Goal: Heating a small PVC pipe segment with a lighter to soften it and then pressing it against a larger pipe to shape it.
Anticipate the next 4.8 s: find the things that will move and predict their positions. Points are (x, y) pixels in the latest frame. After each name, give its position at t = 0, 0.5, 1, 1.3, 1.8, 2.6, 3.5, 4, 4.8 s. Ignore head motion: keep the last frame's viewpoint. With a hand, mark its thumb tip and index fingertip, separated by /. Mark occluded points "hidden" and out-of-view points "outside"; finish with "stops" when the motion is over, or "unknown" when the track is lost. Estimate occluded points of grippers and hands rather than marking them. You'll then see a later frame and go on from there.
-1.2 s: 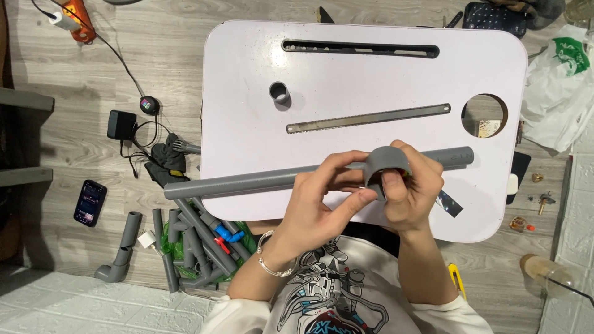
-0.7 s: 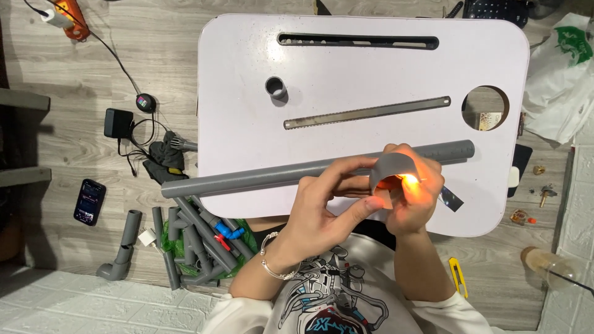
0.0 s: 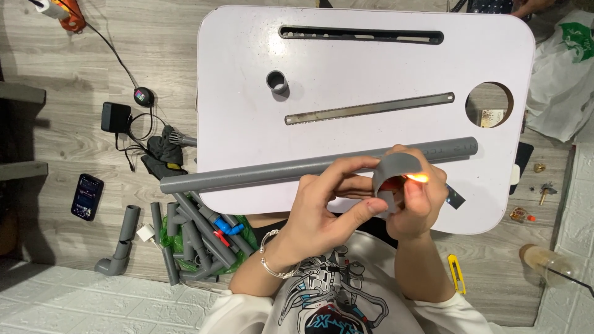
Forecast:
small split gray PVC segment: (395, 168) (393, 167) (394, 168) (392, 167) (390, 167) (312, 193) (310, 172) (310, 172) hidden
long gray PVC pipe: (318, 166) (318, 166) (318, 166) (318, 166) (318, 166) (315, 168) (306, 178) (308, 174) (313, 171)
green lighter: (405, 182) (404, 180) (404, 180) (399, 178) (396, 176) (413, 115) stops
left hand: (381, 201)/(378, 159) (380, 200)/(378, 159) (377, 201)/(377, 160) (377, 199)/(375, 158) (375, 198)/(373, 159) (306, 198)/(328, 198) (293, 192)/(287, 177) (296, 161)/(293, 131) (335, 184)/(329, 148)
right hand: (402, 179)/(380, 173) (398, 175)/(376, 176) (402, 173)/(376, 176) (400, 171)/(379, 180) (404, 165)/(374, 168) (356, 176)/(358, 147) (358, 188)/(356, 167) (347, 165)/(362, 125) (357, 155)/(355, 114)

